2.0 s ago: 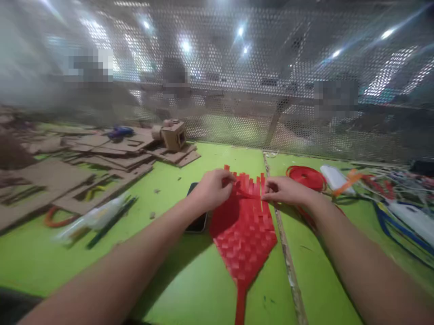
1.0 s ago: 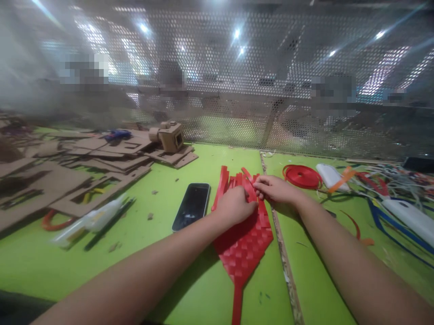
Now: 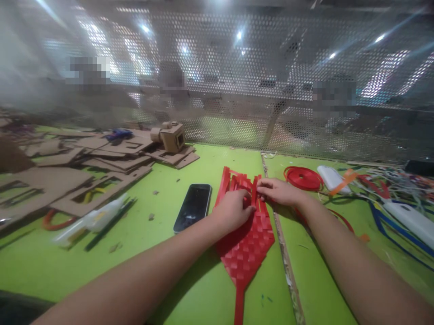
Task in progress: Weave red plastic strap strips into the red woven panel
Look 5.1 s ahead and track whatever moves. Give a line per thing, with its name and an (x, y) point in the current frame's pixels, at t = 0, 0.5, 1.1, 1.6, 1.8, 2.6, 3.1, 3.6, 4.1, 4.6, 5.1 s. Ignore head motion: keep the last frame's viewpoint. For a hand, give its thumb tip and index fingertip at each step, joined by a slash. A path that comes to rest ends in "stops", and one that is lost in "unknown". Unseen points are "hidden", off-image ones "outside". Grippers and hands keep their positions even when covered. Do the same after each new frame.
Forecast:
long red plastic strap: (339, 216) (334, 213) (337, 215) (355, 226) (347, 224) (356, 231) (356, 231) (356, 230) (321, 205) (319, 204) (296, 219)
left hand: (255, 207)/(251, 205) (246, 196)/(249, 194) (252, 189)/(247, 199) (247, 198)/(247, 199) (239, 193)/(241, 192) (241, 194)/(238, 197) (236, 190)/(237, 203) (233, 191)/(235, 180) (232, 194)/(231, 179) stops
right hand: (254, 191)/(258, 196) (250, 196)/(253, 196) (249, 195)/(256, 195) (249, 196)/(259, 196) (249, 195)/(257, 197) (250, 195)/(258, 198) (250, 194)/(256, 198) (250, 198)/(255, 197) (240, 188)/(237, 181) (252, 183)/(248, 175) (260, 186)/(258, 171)

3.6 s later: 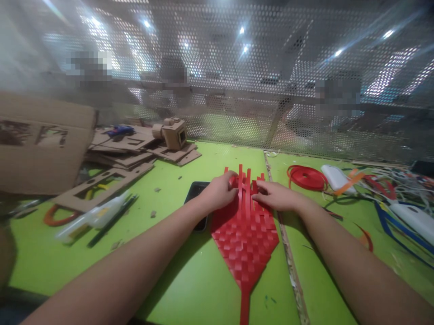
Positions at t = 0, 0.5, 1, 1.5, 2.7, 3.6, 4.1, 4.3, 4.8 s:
long red plastic strap: (363, 232) (327, 206) (325, 205) (300, 218) (303, 186) (294, 209) (297, 212) (298, 213) (300, 216)
left hand: (236, 190)/(237, 178) (235, 192)/(233, 177) (234, 192)/(234, 177) (235, 192)/(233, 177) (237, 184)/(236, 176) (274, 243)/(273, 224) (276, 242)/(276, 216) stops
right hand: (253, 197)/(258, 196) (243, 186)/(240, 180) (255, 182)/(251, 173) (263, 184)/(262, 169) (289, 157)/(287, 162) (287, 193)/(293, 199) (289, 189)/(285, 190) (289, 186)/(284, 189) (286, 193)/(288, 199)

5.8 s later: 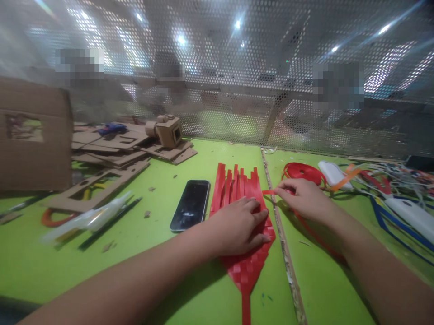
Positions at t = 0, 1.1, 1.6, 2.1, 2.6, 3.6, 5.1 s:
red woven panel: (241, 229) (242, 230) (241, 230) (242, 230) (242, 230) (240, 233) (239, 238)
long red plastic strap: (309, 229) (315, 246) (310, 238) (309, 240) (313, 241) (355, 231) (340, 213)
left hand: (275, 241)/(270, 214) (275, 242)/(266, 210) (276, 242)/(265, 206) (276, 242)/(265, 206) (275, 242)/(266, 206) (257, 198)/(252, 192) (249, 197)/(242, 199)
right hand: (275, 190)/(277, 198) (273, 196)/(269, 196) (276, 199)/(267, 195) (261, 201)/(262, 201) (264, 200)/(264, 201) (263, 200)/(264, 201) (259, 196)/(262, 175)

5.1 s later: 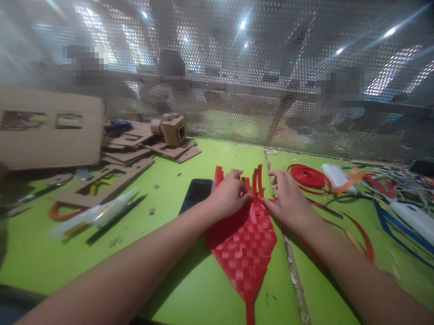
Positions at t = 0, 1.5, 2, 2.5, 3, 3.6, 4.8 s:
long red plastic strap: (346, 216) (331, 212) (330, 211) (324, 204) (324, 208) (328, 208) (333, 210)
left hand: (253, 197)/(246, 199) (239, 190)/(240, 196) (242, 194)/(245, 192) (243, 208)/(237, 210) (239, 209)/(233, 213) (238, 186)/(239, 174) (243, 186)/(240, 180)
right hand: (263, 197)/(267, 176) (254, 197)/(255, 201) (253, 201)/(250, 203) (260, 205)/(258, 197) (260, 200)/(258, 199) (245, 207)/(244, 209) (251, 206)/(251, 209)

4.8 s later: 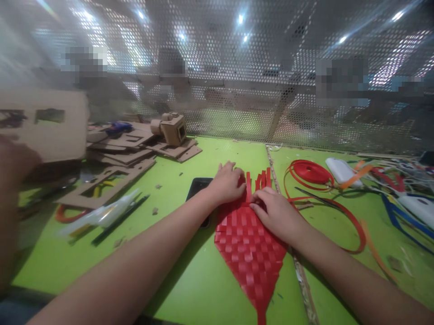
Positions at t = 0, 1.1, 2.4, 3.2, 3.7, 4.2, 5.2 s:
long red plastic strap: (339, 206) (342, 206) (317, 235) (332, 211) (329, 207) stops
left hand: (245, 184)/(242, 178) (242, 183)/(238, 185) (238, 201)/(243, 181) (241, 201)/(243, 188) (235, 186)/(238, 189) (234, 191)/(238, 187) (238, 198)/(233, 198)
right hand: (254, 203)/(253, 207) (256, 199)/(256, 203) (276, 198)/(278, 199) (261, 202)/(252, 191) (247, 213)/(243, 196) (249, 212)/(242, 198) (268, 196)/(265, 199)

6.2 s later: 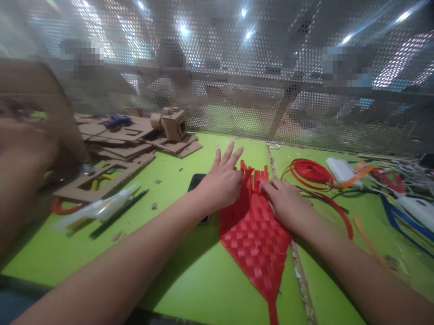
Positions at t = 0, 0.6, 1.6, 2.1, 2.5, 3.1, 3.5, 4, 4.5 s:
long red plastic strap: (334, 204) (331, 203) (324, 201) stops
left hand: (239, 188)/(237, 190) (230, 197)/(224, 198) (232, 180)/(231, 185) (230, 183)/(237, 173) (239, 179)/(230, 184) (231, 182)/(230, 184) (232, 189)/(230, 189) (225, 190)/(233, 193) (231, 193)/(229, 194)
right hand: (270, 195)/(263, 193) (270, 195)/(260, 190) (240, 211)/(234, 198) stops

